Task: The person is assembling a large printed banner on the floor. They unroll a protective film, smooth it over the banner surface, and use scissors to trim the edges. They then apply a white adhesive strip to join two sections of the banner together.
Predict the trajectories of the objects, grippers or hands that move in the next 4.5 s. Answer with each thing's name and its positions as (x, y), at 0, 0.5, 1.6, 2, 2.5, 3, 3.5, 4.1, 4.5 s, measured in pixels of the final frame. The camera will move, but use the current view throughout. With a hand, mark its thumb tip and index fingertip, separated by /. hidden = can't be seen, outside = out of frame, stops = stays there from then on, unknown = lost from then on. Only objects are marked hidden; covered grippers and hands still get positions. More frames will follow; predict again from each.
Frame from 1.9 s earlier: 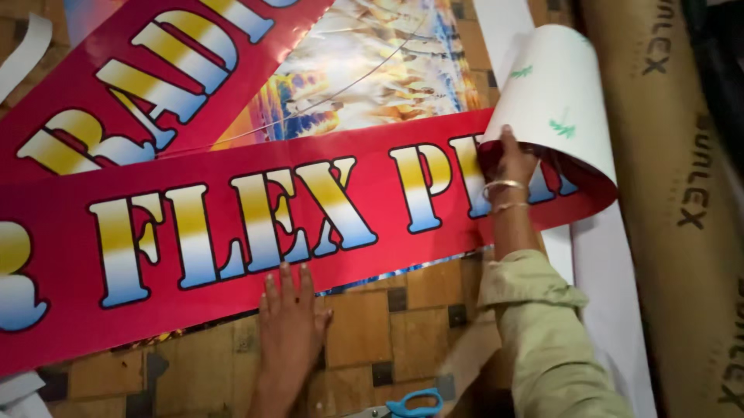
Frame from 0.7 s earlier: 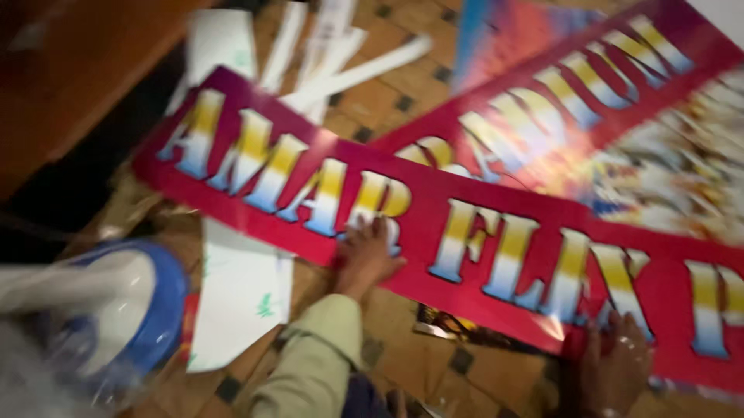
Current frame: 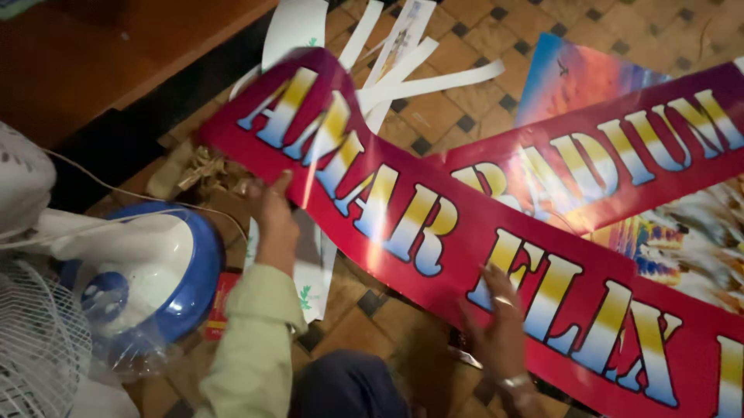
long red AMAR FLEX PRINTING banner: (477, 255) (499, 274) (525, 306) (518, 311) (518, 320) (535, 331) (549, 342) (604, 364) (688, 401)
left hand: (290, 157)/(263, 151) (356, 223)/(355, 216) (343, 246)/(319, 202) (339, 260)/(329, 224) (293, 247)/(282, 210) (337, 282)/(325, 224) (359, 312)/(344, 249) (486, 360)/(444, 281) (513, 345)/(482, 290)
right hand: (458, 302)/(484, 268) (413, 251)/(443, 215) (371, 297)/(379, 251) (354, 286)/(355, 252) (365, 287)/(372, 254) (373, 267)/(362, 249) (381, 264)/(359, 255) (510, 315)/(474, 294) (523, 340)/(506, 327)

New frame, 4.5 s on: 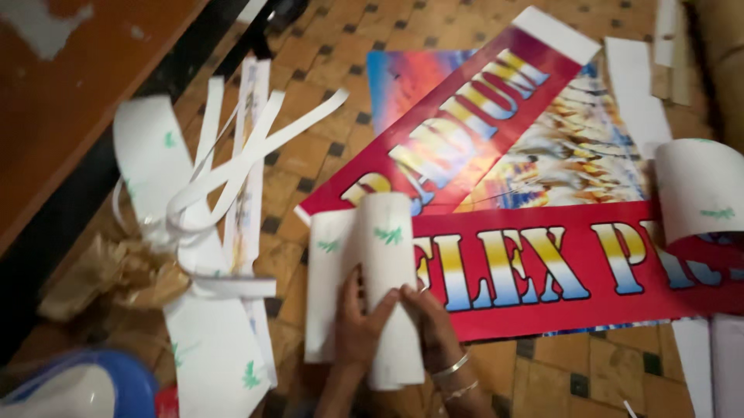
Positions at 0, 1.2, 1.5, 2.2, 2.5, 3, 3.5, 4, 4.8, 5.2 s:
long red AMAR FLEX PRINTING banner: (523, 269) (530, 262) (556, 267) (555, 271) (552, 267) (559, 268) (584, 265) (601, 268) (661, 261) (680, 243)
left hand: (393, 295)/(361, 265) (374, 275)/(373, 246) (362, 262)/(365, 241) (362, 274)/(366, 258) (359, 272)/(363, 255) (366, 266)/(379, 251) (387, 267)/(404, 255) (403, 271)/(414, 249) (457, 291)/(448, 262) (455, 333)/(454, 286)
right hand: (408, 288)/(396, 285) (422, 263)/(393, 262) (419, 268)/(391, 261) (407, 266)/(389, 259) (410, 269)/(396, 266) (417, 272)/(407, 264) (427, 277)/(414, 262) (451, 286)/(439, 263) (602, 275)/(560, 255) outside

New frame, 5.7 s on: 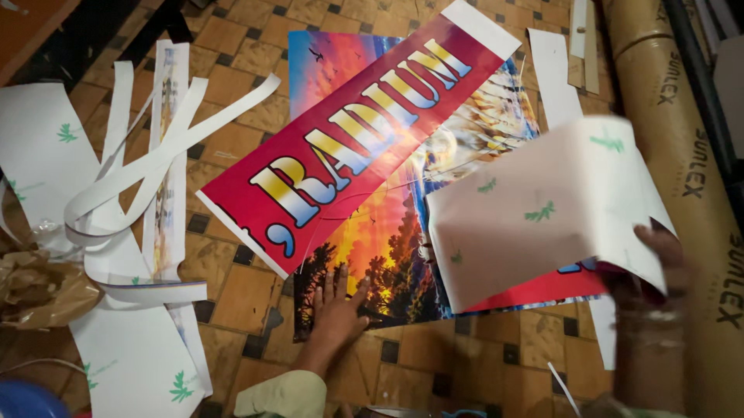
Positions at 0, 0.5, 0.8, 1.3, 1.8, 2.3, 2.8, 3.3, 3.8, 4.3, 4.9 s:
long red AMAR FLEX PRINTING banner: (552, 221) (554, 187) (570, 146) (502, 231) (447, 242) (444, 241) (446, 250) (447, 247) (442, 242) (438, 238) (418, 238)
left hand: (368, 320)/(368, 275) (435, 235)/(455, 238) (469, 206)/(492, 198) (336, 251)/(351, 244) (314, 241)/(312, 223) (330, 247)/(326, 224) (355, 259)/(341, 239) (345, 251)/(338, 238) (347, 246)/(346, 235) (336, 238)/(355, 243) (337, 241)/(356, 241)
right hand: (656, 224)/(625, 206) (596, 145)/(575, 149) (622, 106)/(603, 135) (457, 262)/(439, 226) (323, 271)/(349, 232) (332, 283)/(343, 239) (349, 299)/(371, 257) (340, 302)/(369, 254) (339, 299)/(374, 244) (359, 284)/(373, 255) (358, 280)/(372, 256)

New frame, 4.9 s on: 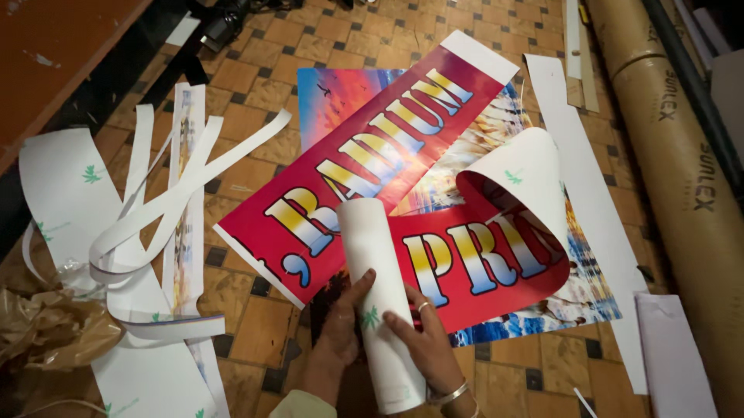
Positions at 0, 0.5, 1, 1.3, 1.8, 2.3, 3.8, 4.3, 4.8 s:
long red AMAR FLEX PRINTING banner: (448, 267) (436, 262) (423, 260) (421, 264) (422, 256) (416, 254) (408, 273) (455, 264) (454, 266)
left hand: (368, 274)/(383, 272) (363, 271)/(381, 270) (369, 276)/(374, 267) (364, 273)/(372, 268) (367, 273)/(364, 263) (367, 273)/(374, 264) (369, 279)/(351, 268) (365, 270)/(343, 273) (388, 283)/(377, 267)
right hand: (390, 313)/(401, 287) (393, 313)/(406, 286) (395, 313)/(399, 290) (440, 340)/(417, 317) (375, 326)/(403, 273) (382, 343)/(398, 277) (472, 260)/(487, 253) (352, 345)/(377, 289) (382, 327)/(398, 287)

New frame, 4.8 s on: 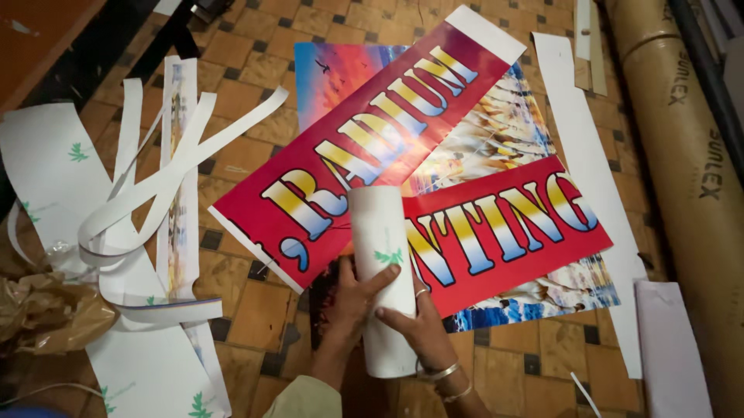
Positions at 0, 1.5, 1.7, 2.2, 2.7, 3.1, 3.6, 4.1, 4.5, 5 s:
long red AMAR FLEX PRINTING banner: (459, 250) (456, 259) (461, 256) (442, 265) (425, 267) (415, 277) (403, 284) (387, 292) (377, 297) (352, 307)
left hand: (392, 267)/(379, 250) (400, 272)/(398, 253) (390, 262)/(401, 254) (389, 268)/(369, 253) (380, 263)/(373, 249) (379, 267)/(371, 260) (374, 270)/(354, 265) (374, 272)/(340, 267) (371, 285)/(308, 255) (350, 287)/(320, 245)
right hand: (385, 311)/(400, 270) (418, 278)/(423, 262) (404, 290)/(414, 264) (393, 303)/(413, 268) (392, 305)/(402, 277) (391, 306)/(402, 279) (391, 299)/(385, 288) (366, 322)/(383, 288) (355, 325)/(361, 294) (337, 348)/(330, 324)

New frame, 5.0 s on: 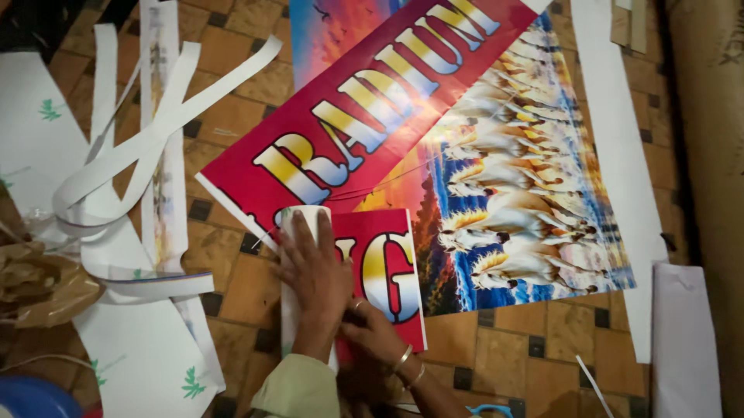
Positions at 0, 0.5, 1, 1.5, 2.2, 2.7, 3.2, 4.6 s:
long red AMAR FLEX PRINTING banner: (351, 282) (340, 284) stops
short red RADIUM banner: (374, 102) (374, 102) (368, 104) (370, 101) (365, 100) (390, 109) (594, 230) (576, 271)
left hand: (349, 260)/(317, 215) (326, 267)/(309, 212) (325, 265)/(314, 207) (322, 257)/(315, 210) (330, 260)/(319, 208) (316, 259)/(305, 205) (309, 264)/(281, 210) (314, 261)/(253, 225)
right hand: (334, 324)/(327, 298) (376, 158)/(393, 141) (384, 115)/(439, 108) (385, 113)/(439, 109) (400, 108)/(434, 112) (437, 92)/(460, 80) (666, 268)/(716, 262) (398, 303)/(407, 287)

